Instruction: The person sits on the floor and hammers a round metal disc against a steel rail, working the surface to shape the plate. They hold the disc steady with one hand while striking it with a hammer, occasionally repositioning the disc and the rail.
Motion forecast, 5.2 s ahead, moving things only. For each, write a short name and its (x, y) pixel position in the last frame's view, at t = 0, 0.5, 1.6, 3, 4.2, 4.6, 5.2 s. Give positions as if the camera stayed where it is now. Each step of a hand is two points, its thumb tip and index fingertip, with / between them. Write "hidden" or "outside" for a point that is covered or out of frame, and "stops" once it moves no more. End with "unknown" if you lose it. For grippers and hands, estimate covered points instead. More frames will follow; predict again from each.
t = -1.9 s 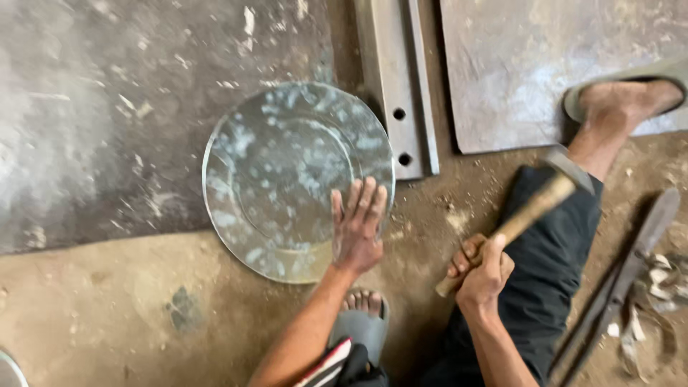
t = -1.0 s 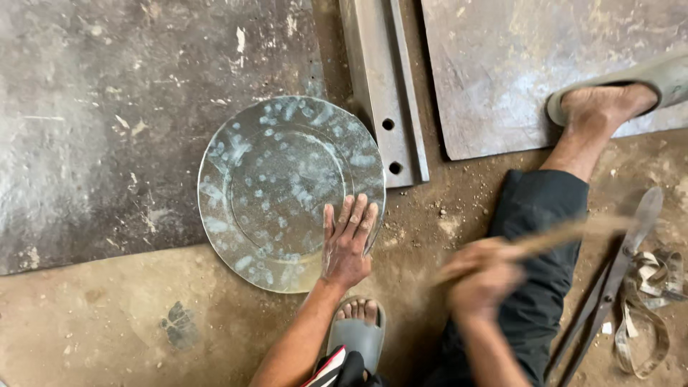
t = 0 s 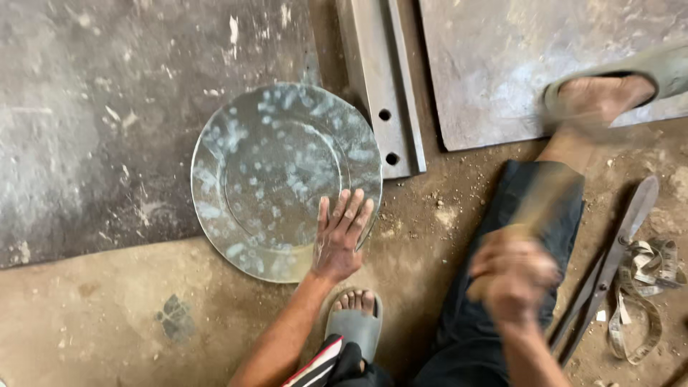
wooden-handled hammer: (532, 217) (597, 234) (522, 213) (422, 241) (553, 223) (430, 230) (563, 219)
left hand: (359, 239)/(369, 202) (358, 242)/(369, 205) (350, 252)/(368, 214) (379, 248)/(374, 202) (362, 223)/(374, 189) (364, 227)/(375, 192) (372, 228)/(378, 195)
right hand: (514, 248)/(494, 247) (555, 243)/(521, 253) (508, 252)/(481, 257) (415, 256)/(412, 264) (530, 268)/(517, 266) (451, 243)/(445, 255) (514, 236)/(495, 248)

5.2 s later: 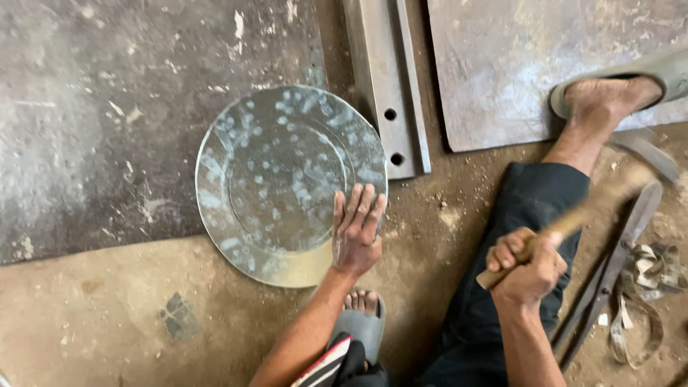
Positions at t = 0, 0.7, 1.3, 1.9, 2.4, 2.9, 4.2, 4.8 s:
wooden-handled hammer: (568, 223) (539, 219) (554, 245) (445, 231) (569, 234) (608, 240) (431, 237) (528, 210)
left hand: (375, 228)/(382, 195) (364, 234)/(381, 203) (365, 233)/(379, 202) (367, 232)/(382, 202) (364, 240)/(378, 209) (364, 241)/(380, 211) stops
right hand: (517, 238)/(497, 250) (507, 274)/(484, 279) (500, 255)/(476, 264) (448, 242)/(440, 267) (542, 247)/(510, 249) (541, 238)/(523, 245) (432, 247)/(429, 264) (488, 257)/(474, 262)

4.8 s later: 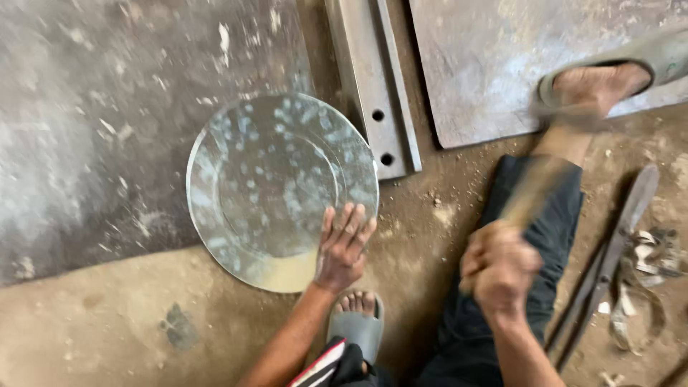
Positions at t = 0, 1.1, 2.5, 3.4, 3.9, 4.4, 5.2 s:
wooden-handled hammer: (521, 206) (425, 236) (416, 222) (425, 225) (455, 225) (520, 217) (416, 225)
left hand: (360, 248)/(374, 220) (358, 247)/(374, 221) (361, 227)/(366, 191) (362, 225)/(371, 189) (364, 224)/(372, 190) (367, 220)/(373, 187) (363, 222)/(373, 193)
right hand: (483, 255)/(470, 261) (426, 240)/(428, 267) (408, 227)/(411, 257) (426, 238)/(428, 251) (441, 242)/(435, 255) (481, 236)/(463, 244) (424, 238)/(419, 252)

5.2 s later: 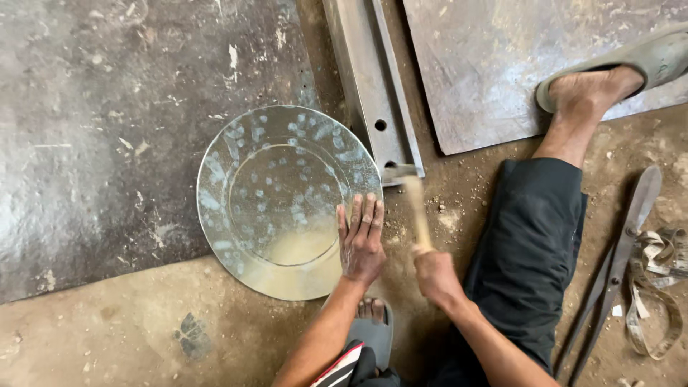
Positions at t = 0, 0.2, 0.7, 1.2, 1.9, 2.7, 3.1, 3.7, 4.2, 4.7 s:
wooden-handled hammer: (421, 231) (561, 211) (559, 221) (417, 246) (434, 236) (541, 217) (517, 221) (466, 231) (420, 248) (427, 231)
left hand: (369, 229)/(377, 200) (369, 231)/(379, 202) (370, 231)/(383, 202) (365, 233)/(377, 203) (360, 237)/(374, 210) (361, 244)/(373, 212) (362, 244)/(375, 212) (358, 249)/(375, 217) (359, 246)/(373, 219) (325, 226)/(344, 204)
right hand: (429, 244)/(425, 258) (532, 232)/(509, 243) (528, 238)/(495, 255) (430, 247)/(426, 269) (416, 251)/(410, 278) (506, 238)/(486, 248) (492, 245)/(472, 257) (446, 246)/(436, 268) (426, 252)/(432, 277) (426, 231)/(429, 257)

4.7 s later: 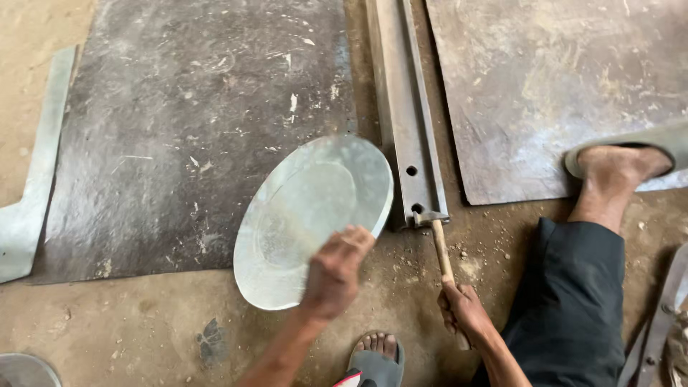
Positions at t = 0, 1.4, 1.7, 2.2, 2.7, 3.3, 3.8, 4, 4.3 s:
round metal disc: (313, 221) (318, 198) (328, 207) (332, 213) (328, 219) (328, 217) stops
wooden-handled hammer: (446, 275) (466, 265) (478, 260) (531, 263) (454, 269) (436, 276) (492, 267) (492, 252) (512, 241)
left hand: (350, 250)/(370, 233) (353, 250)/(364, 228) (369, 261)/(381, 236) (383, 265)/(389, 236) (388, 258)/(388, 230) (395, 240)/(388, 216) (391, 279)/(379, 234) (342, 284)/(353, 256) (345, 286)/(356, 256)
right hand: (445, 275)/(446, 302) (459, 278)/(455, 301) (467, 274)/(454, 295) (498, 274)/(478, 287) (454, 283)/(447, 305) (437, 286)/(441, 320) (482, 281)/(465, 302) (476, 263)/(460, 280) (476, 259)/(459, 277)

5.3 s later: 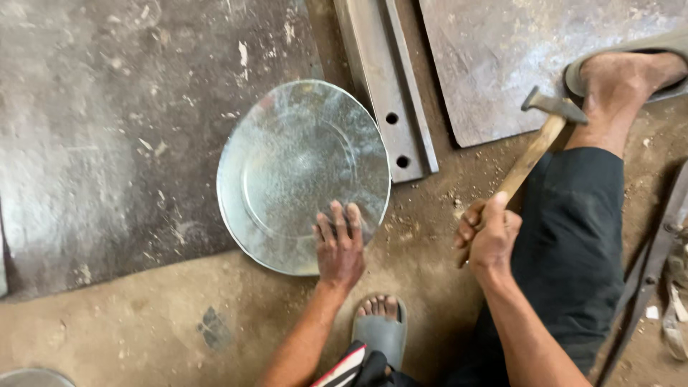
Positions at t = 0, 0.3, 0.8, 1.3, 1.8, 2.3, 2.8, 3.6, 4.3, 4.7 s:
wooden-handled hammer: (513, 181) (518, 169) (439, 202) (511, 188) (456, 205) (508, 190) (456, 203) (533, 168) (511, 179) (449, 206)
left hand: (353, 237)/(350, 202) (358, 231)/(354, 196) (364, 226)/(355, 190) (372, 215)/(356, 180) (371, 192)/(357, 165) (344, 229)/(358, 198) (365, 224)/(367, 189) (379, 209)/(370, 183) (385, 202)/(372, 171) (383, 199)/(372, 170)
right hand: (470, 205)/(462, 224) (486, 186)/(468, 221) (443, 208)/(444, 237) (480, 199)/(462, 230) (450, 211)/(443, 239) (477, 208)/(457, 232) (460, 210)/(459, 229) (478, 191)/(469, 214) (482, 191)/(471, 214) (475, 202)/(469, 221)

